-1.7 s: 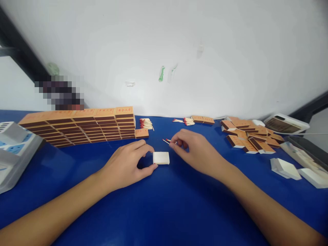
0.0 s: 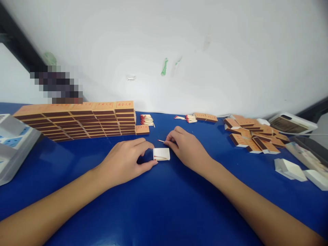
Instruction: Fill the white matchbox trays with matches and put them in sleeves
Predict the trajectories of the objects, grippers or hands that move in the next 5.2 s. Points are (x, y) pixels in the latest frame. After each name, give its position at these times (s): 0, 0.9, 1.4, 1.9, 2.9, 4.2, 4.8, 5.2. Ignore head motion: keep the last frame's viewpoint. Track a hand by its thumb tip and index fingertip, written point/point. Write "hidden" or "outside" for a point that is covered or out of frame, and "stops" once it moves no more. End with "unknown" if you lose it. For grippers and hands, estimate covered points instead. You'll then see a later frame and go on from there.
red-tipped match: (169, 136) (170, 135) (165, 146) hidden hidden hidden hidden hidden
red-tipped match: (179, 128) (179, 128) (179, 128) (179, 128) (179, 128) hidden (175, 131) (159, 152)
right hand: (167, 141)/(169, 143) (172, 139)/(173, 139) (168, 145)/(169, 148) (170, 151)/(171, 152) (185, 142)/(186, 144) (167, 141)/(164, 143) (178, 131)/(180, 135) (165, 151)/(164, 153)

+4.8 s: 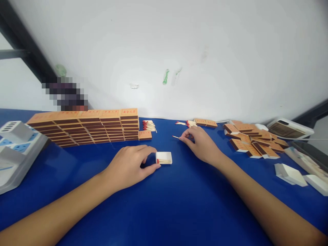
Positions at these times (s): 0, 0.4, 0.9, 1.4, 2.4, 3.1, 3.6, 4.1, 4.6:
red-tipped match: (177, 137) (162, 158) hidden hidden hidden hidden hidden hidden hidden
red-tipped match: hidden hidden hidden hidden (179, 138) (172, 152) hidden hidden hidden
right hand: (180, 137)/(182, 141) (167, 157)/(167, 159) (164, 160)/(164, 163) (169, 158)/(168, 160) (185, 138)/(186, 142) (179, 153)/(178, 155) (180, 154)/(178, 158) (184, 159)/(189, 165) (186, 150)/(186, 152)

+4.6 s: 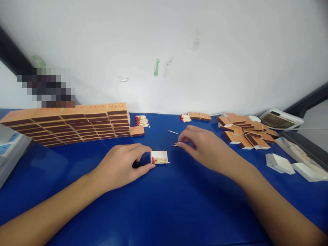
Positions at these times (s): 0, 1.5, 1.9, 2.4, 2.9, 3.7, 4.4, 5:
red-tipped match: (173, 132) (173, 132) (173, 132) (173, 133) (158, 156) hidden hidden hidden
right hand: (179, 145)/(179, 147) (166, 161)/(169, 165) (165, 159)/(164, 163) (173, 135)/(174, 135) (163, 154)/(163, 157) (188, 125)/(188, 127) (165, 154)/(163, 157) (165, 154)/(162, 155)

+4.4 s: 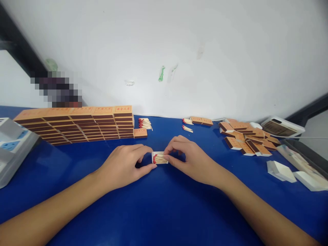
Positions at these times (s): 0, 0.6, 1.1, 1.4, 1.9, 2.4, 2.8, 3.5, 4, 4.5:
few red-tipped matches: (188, 128) (188, 128) (188, 128) (188, 128) (186, 132) (168, 142) (159, 153) (160, 155) (160, 156) hidden
right hand: (167, 156)/(165, 159) (167, 156)/(165, 157) (166, 157)/(163, 159) (171, 148)/(170, 151) (185, 131)/(189, 134) (171, 144)/(173, 148) (163, 155)/(162, 159) (165, 155)/(162, 158) (166, 157)/(161, 157) (187, 139)/(189, 139)

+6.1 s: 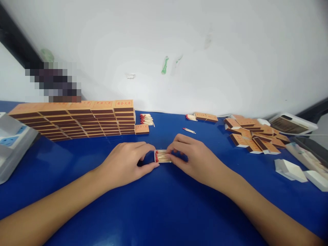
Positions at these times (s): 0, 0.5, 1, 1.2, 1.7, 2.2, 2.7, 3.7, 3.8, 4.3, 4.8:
red-tipped match: (189, 131) (189, 131) (189, 131) (189, 131) (189, 131) (189, 131) (189, 131) (186, 133) (186, 133) (162, 152) hidden
right hand: (169, 155)/(167, 155) (168, 152)/(165, 154) (167, 156)/(166, 158) (165, 156)/(168, 158) (167, 157)/(168, 159) (190, 132)/(192, 131) (181, 140)/(185, 144) (190, 133)/(192, 137) (189, 133)/(191, 137) (168, 148)/(168, 152) (182, 138)/(183, 138)

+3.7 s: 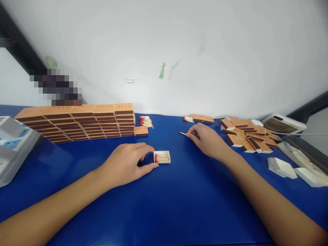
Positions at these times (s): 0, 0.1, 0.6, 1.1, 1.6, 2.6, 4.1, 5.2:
red-tipped match: (183, 134) (183, 134) (161, 151) hidden hidden hidden hidden hidden
red-tipped match: hidden hidden (183, 136) (183, 136) (175, 140) (155, 175) hidden hidden
bunch of red-tipped matches: (188, 119) (188, 119) (188, 119) (188, 119) (188, 119) (188, 119) (188, 119) (187, 127)
right hand: (187, 134)/(190, 137) (187, 134)/(189, 137) (166, 149)/(166, 152) (180, 138)/(181, 139) (179, 139)/(180, 143) (158, 175)/(157, 177) (177, 134)/(175, 134) (186, 128)/(185, 129)

